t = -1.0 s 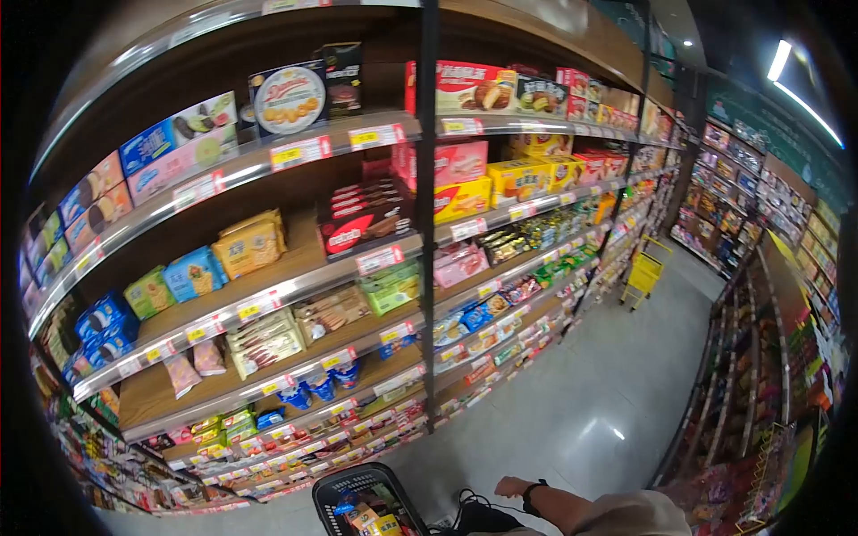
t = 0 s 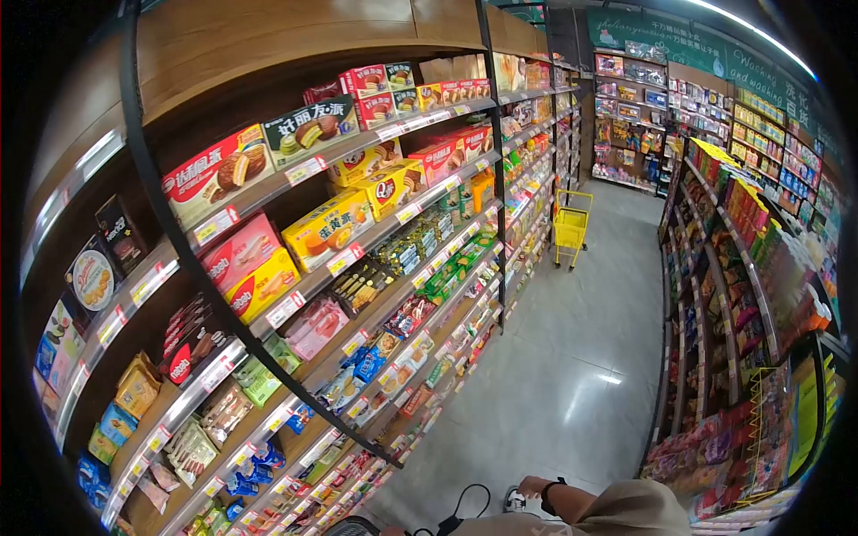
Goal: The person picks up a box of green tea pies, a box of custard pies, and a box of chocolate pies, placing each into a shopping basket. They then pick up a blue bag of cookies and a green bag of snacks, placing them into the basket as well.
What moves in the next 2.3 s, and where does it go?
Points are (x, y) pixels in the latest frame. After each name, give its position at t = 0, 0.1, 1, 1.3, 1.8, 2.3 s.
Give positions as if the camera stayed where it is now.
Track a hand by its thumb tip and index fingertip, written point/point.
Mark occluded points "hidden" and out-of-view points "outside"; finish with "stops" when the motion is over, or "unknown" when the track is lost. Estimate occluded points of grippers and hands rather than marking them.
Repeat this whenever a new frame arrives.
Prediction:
left hand: (402, 513)/(406, 514) (404, 515)/(409, 516) (410, 497)/(413, 500) (409, 438)/(413, 442) (465, 322)/(467, 326) (468, 218)/(461, 215)
right hand: (518, 496)/(518, 497) (521, 489)/(523, 490) (563, 467)/(563, 470) (568, 454)/(569, 458) (562, 371)/(562, 376) (561, 351)/(564, 355)

